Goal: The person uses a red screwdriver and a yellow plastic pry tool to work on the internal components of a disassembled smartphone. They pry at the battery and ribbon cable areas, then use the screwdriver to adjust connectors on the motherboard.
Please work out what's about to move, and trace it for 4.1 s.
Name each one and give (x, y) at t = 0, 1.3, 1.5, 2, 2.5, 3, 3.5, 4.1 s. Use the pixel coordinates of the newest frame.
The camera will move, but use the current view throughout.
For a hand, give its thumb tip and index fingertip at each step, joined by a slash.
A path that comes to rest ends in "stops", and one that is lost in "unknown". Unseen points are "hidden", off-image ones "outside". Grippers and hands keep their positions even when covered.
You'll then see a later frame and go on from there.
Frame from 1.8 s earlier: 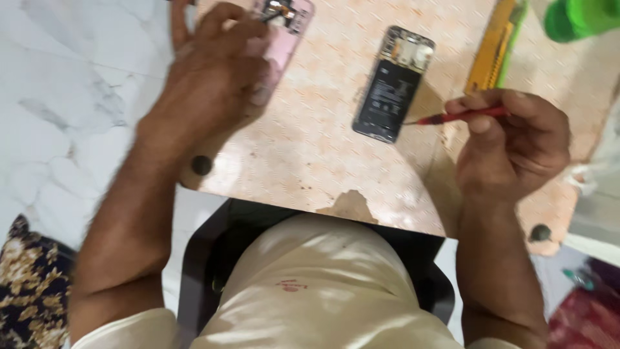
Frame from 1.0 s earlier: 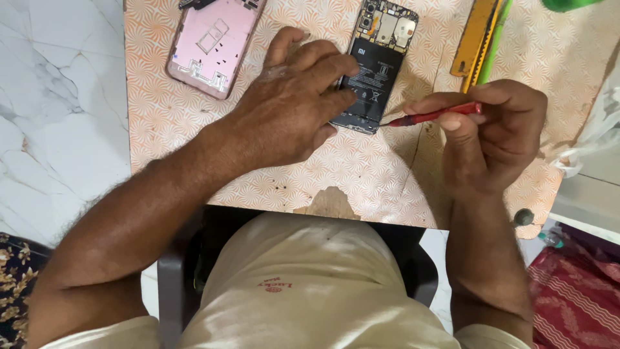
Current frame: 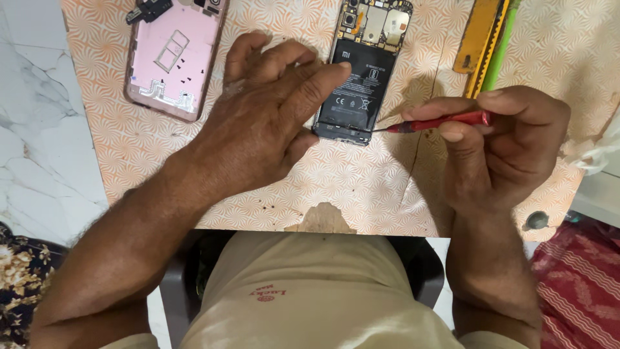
opened smartphone with black battery: (363, 70) (365, 59) (362, 59) (364, 59) (362, 58) (353, 51) stops
red screwdriver: (434, 123) (433, 114) (418, 105) (409, 91) (400, 87) (392, 84) (377, 111) (386, 104)
left hand: (317, 141)/(346, 66) (311, 102)/(353, 47) (310, 98)/(350, 49) (315, 107)/(351, 54) (316, 149)/(328, 119) (312, 139)/(312, 123) (310, 140)/(308, 127) (308, 145)/(309, 128)
right hand: (455, 125)/(490, 104) (424, 113)/(479, 86) (409, 107)/(459, 77) (401, 88)/(446, 62) (391, 88)/(440, 48) (379, 84)/(433, 43) (352, 120)/(401, 81) (364, 105)/(419, 64)

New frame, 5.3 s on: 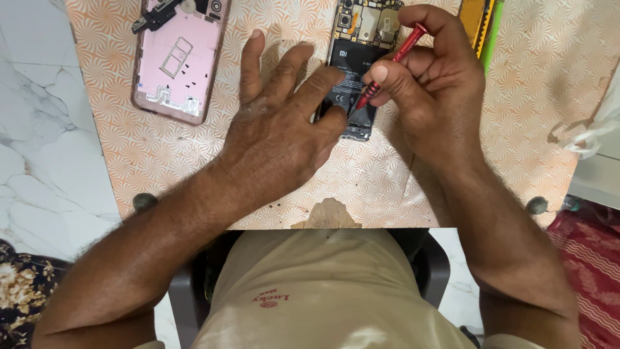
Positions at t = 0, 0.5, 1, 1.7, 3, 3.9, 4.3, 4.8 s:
opened smartphone with black battery: (357, 64) (357, 62) (362, 55) (370, 62) (370, 62) (377, 63) (374, 67) (360, 82)
red screwdriver: (387, 70) (393, 61) (394, 58) (407, 71) (489, 69) (494, 66) (499, 97) (452, 153)
black plastic speaker cover: (354, 133) (354, 133) (355, 126) (250, 56) (174, 14) (174, 28) stops
left hand: (337, 130)/(326, 128) (334, 127)/(329, 123) (337, 123)/(326, 120) (233, 82)/(214, 75) (155, 74)/(151, 58) (349, 143)/(360, 102) (358, 109)/(349, 89) (332, 115)/(330, 100)
right hand: (377, 65)/(403, 22) (380, 59)/(405, 13) (385, 54)/(414, 12) (403, 47)/(429, 2) (465, 43)/outside (465, 42)/outside (469, 46)/outside (413, 105)/(417, 75)

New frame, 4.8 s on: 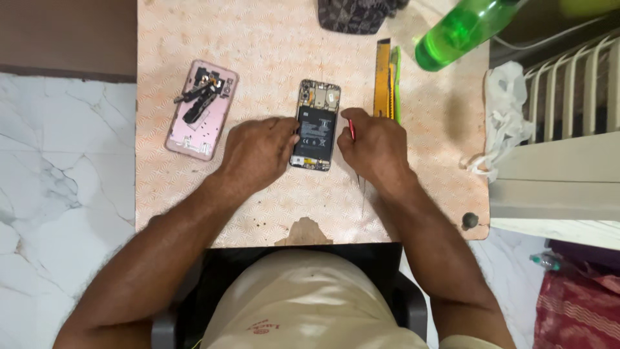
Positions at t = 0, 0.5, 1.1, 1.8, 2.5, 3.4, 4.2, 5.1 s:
opened smartphone with black battery: (315, 125) (307, 127) (308, 124) (310, 120) (304, 136) (297, 141) (298, 139) (292, 137)
red screwdriver: (352, 130) (402, 89) (406, 98) (409, 110) stops
yellow utility knife: (391, 92) (391, 92) (391, 92) (391, 92) (391, 92) (382, 86) (396, 80) (346, 133)
left hand: (296, 137)/(295, 129) (291, 133)/(289, 129) (286, 132)/(286, 124) (290, 155)/(286, 127) (297, 139)/(298, 104) (283, 146)/(294, 113) (282, 146)/(292, 115) (281, 138)/(295, 113)
right hand: (344, 129)/(343, 113) (388, 92)/(392, 78) (384, 99)/(383, 91) (310, 105)/(328, 84) (315, 108)/(323, 91) (371, 118)/(376, 118) (388, 106)/(386, 102) (345, 142)/(334, 134)

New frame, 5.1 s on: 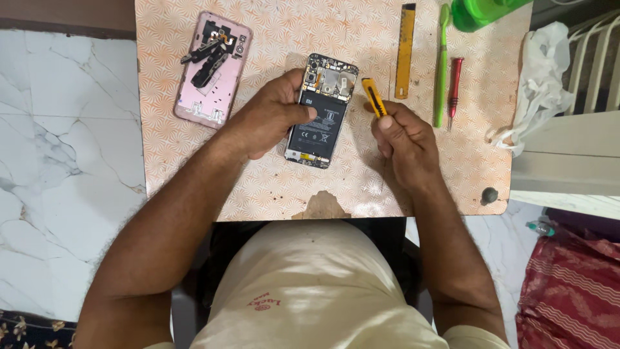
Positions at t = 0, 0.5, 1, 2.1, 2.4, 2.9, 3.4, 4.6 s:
yellow utility knife: (378, 107) (386, 116) (389, 113) (402, 114) (403, 114) (401, 116) (399, 108) (406, 104)
left hand: (316, 113)/(330, 86) (316, 116)/(332, 85) (317, 117)/(333, 90) (328, 119)/(336, 100) stops
right hand: (382, 118)/(367, 109) (392, 125)/(379, 129) (389, 115)/(380, 116) (386, 114)/(387, 106) (385, 113)/(385, 107) (381, 112)/(384, 107) (383, 105)/(381, 102) (391, 102)/(390, 98)

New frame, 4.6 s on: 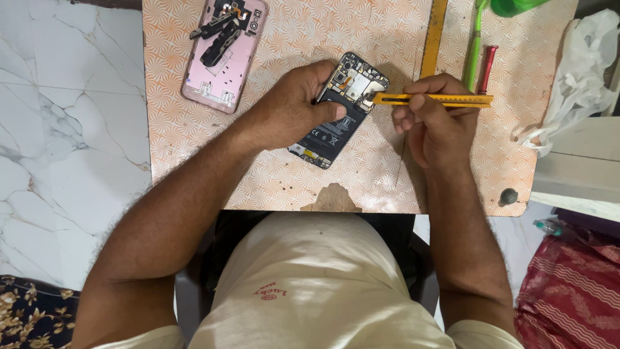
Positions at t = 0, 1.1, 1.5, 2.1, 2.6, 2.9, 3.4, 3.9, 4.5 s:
yellow utility knife: (432, 100) (432, 102) (431, 106) (428, 102) (413, 111) (410, 112) (406, 114) (410, 102) (409, 100)
left hand: (345, 110)/(354, 89) (345, 111)/(355, 91) (344, 111)/(353, 90) (346, 112)/(354, 92) (344, 117)/(360, 99) (345, 115)/(356, 102) (344, 117)/(356, 103) (345, 117)/(357, 100) (343, 117)/(361, 99)
right hand: (416, 97)/(415, 92) (416, 99)/(415, 95) (411, 104)/(413, 97) (414, 101)/(410, 97) (393, 109)/(399, 99) (390, 110)/(395, 101) (387, 110)/(391, 102) (394, 100)/(396, 94) (395, 97)/(397, 93)

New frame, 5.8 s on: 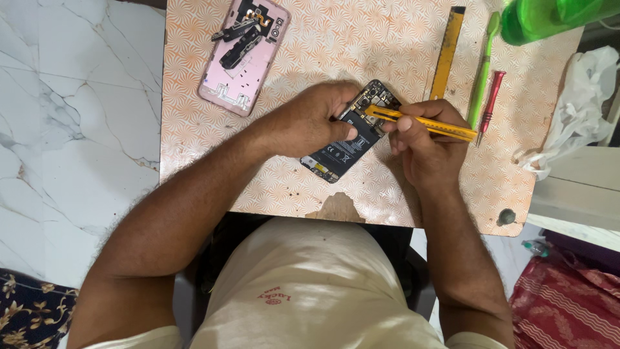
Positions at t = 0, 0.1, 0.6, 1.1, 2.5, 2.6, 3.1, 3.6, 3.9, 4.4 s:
opened smartphone with black battery: (353, 132) (353, 132) (356, 130) (360, 126) (367, 109) stops
yellow utility knife: (420, 123) (419, 124) (418, 143) (478, 129) (411, 129) (410, 130) (409, 130) (415, 121) (412, 120) (409, 114)
left hand: (355, 132)/(369, 112) (357, 133)/(371, 112) (356, 133)/(369, 117) (353, 126)/(376, 100) (354, 114)/(376, 83) (355, 115)/(378, 83) (355, 113)/(377, 81) (355, 113)/(375, 82) (354, 114)/(372, 82) (354, 117)/(376, 85)
right hand: (405, 120)/(408, 113) (404, 122)/(407, 113) (400, 139)/(403, 130) (470, 123)/(473, 117) (402, 126)/(408, 115) (402, 126)/(407, 116) (400, 126)/(406, 117) (408, 120)/(409, 109) (407, 121)/(406, 111) (411, 116)/(404, 104)

